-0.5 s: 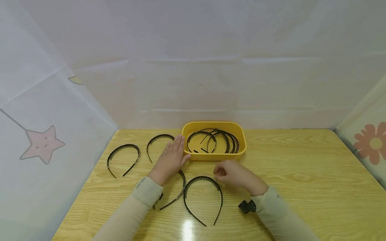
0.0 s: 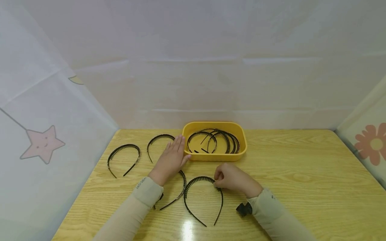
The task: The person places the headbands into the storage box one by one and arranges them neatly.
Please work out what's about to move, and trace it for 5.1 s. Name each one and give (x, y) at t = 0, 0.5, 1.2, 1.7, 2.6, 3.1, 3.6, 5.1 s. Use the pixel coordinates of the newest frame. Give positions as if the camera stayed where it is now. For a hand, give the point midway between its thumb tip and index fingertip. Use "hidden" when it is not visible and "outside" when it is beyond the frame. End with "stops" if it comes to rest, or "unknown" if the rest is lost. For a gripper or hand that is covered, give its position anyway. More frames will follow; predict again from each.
black toothed headband: (204, 197) (207, 197) (209, 195) (211, 191) (213, 173) (213, 161) (213, 150) (207, 138)
right hand: (210, 183) (212, 182) (212, 179) (213, 174) (220, 159) (224, 151) (226, 144) (213, 137)

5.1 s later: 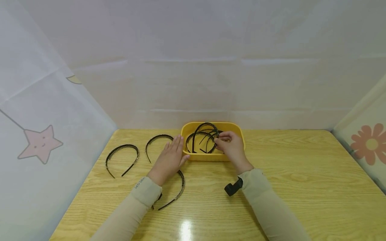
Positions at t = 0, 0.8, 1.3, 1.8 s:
right hand: (212, 137) (217, 142) (227, 139) (233, 140)

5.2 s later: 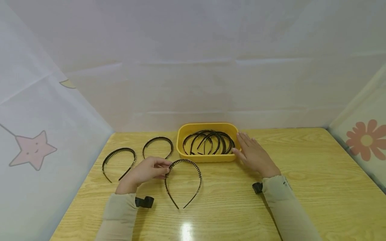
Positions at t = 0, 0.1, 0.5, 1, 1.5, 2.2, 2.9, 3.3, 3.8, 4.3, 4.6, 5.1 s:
black toothed headband: (183, 181) (184, 179) (189, 170) (192, 159) (191, 144) (189, 138) (194, 140) stops
left hand: (165, 168) (166, 166) (169, 160) (170, 153) (168, 146) (170, 142) (177, 139) (178, 137) (173, 140) (150, 136) (135, 138) (113, 148)

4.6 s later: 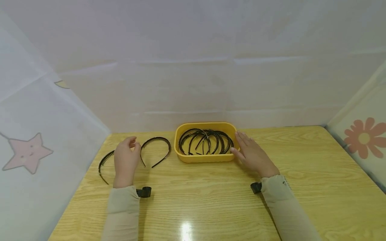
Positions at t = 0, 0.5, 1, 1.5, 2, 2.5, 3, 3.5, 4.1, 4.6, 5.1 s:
black toothed headband: (115, 165) (115, 165) (115, 165) (117, 164) (120, 163) (120, 161) (120, 158) (124, 150) (136, 144) (147, 141) (161, 137)
left hand: (132, 139) (109, 149) (100, 158) (97, 162) (98, 167) (98, 166) (98, 157) (103, 149) (114, 144) (126, 140) (139, 137)

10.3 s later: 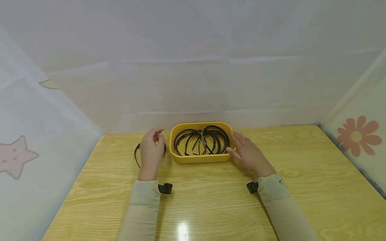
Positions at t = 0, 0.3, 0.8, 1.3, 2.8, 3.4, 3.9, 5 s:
black toothed headband: (150, 152) (150, 152) (150, 152) (150, 152) (152, 150) (149, 144) (147, 137) (169, 131)
left hand: (157, 131) (145, 134) (134, 145) (130, 151) (132, 151) (129, 146) (128, 142) (149, 135)

